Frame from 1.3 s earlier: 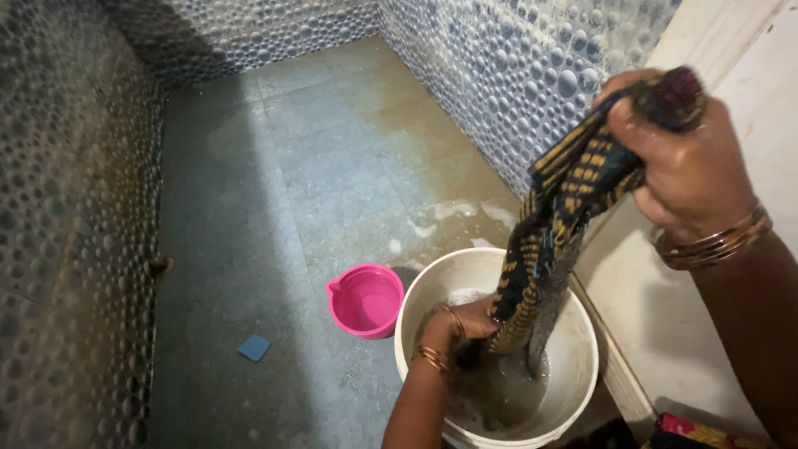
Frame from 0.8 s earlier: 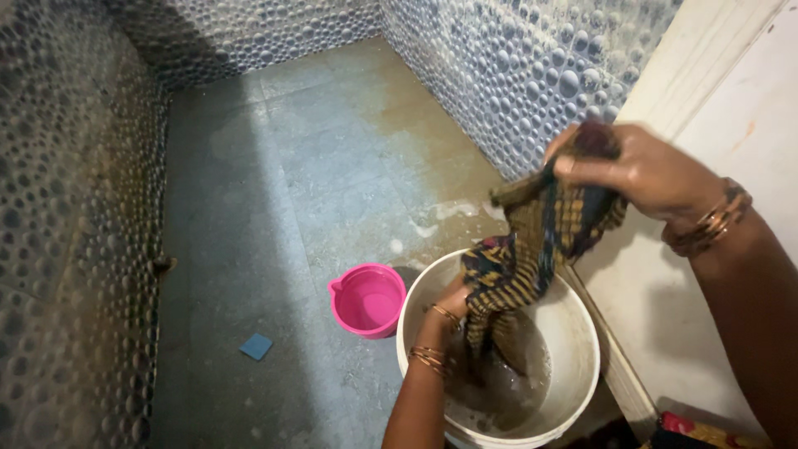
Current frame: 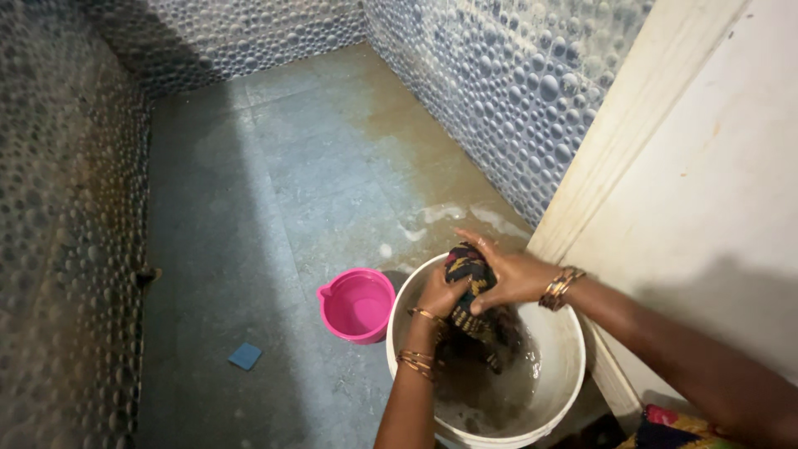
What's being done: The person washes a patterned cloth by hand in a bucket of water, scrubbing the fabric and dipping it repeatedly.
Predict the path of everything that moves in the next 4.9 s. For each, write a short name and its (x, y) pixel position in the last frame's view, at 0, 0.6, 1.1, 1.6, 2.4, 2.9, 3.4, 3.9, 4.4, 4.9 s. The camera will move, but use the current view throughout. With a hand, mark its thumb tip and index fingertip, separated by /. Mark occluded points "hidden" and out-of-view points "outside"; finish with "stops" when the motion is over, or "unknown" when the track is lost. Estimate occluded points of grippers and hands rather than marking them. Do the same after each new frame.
dark patterned cloth: (471, 299) (473, 332) (474, 372) (472, 342) (475, 330) (481, 331) (477, 320) (492, 315) (513, 277) (495, 306)
left hand: (470, 279)/(472, 263) (466, 336)/(457, 304) (461, 369)/(454, 362) (452, 308)/(447, 301) (455, 300)/(457, 289) (469, 285)/(464, 282) (480, 286)/(474, 277) (486, 295)/(478, 275) (497, 293)/(486, 268) (471, 296)/(451, 284)
right hand: (477, 311)/(459, 228) (493, 364)/(492, 334) (500, 364)/(505, 359) (477, 330)/(467, 306) (480, 296)/(480, 287) (492, 302)/(484, 281) (489, 295)/(480, 274) (489, 258)/(483, 257) (551, 182)/(535, 191) (504, 231)/(498, 241)

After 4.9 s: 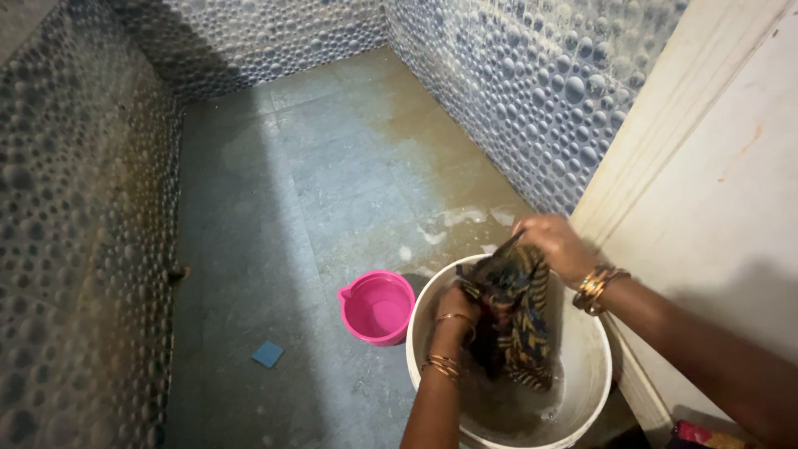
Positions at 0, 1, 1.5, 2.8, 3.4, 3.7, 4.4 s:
dark patterned cloth: (511, 312) (483, 353) (503, 371) (497, 372) (498, 338) (520, 325) (521, 310)
left hand: (487, 301)/(466, 289) (480, 352)/(477, 351) (494, 319)/(483, 319) (485, 358)/(480, 356) (503, 307)/(482, 300) (513, 308)/(501, 309) (483, 275)/(484, 273)
right hand: (522, 235)/(515, 245) (525, 408)/(517, 366) (486, 372)/(489, 333) (518, 373)/(517, 363) (500, 317)/(491, 302) (521, 302)/(518, 296) (533, 267)/(519, 254)

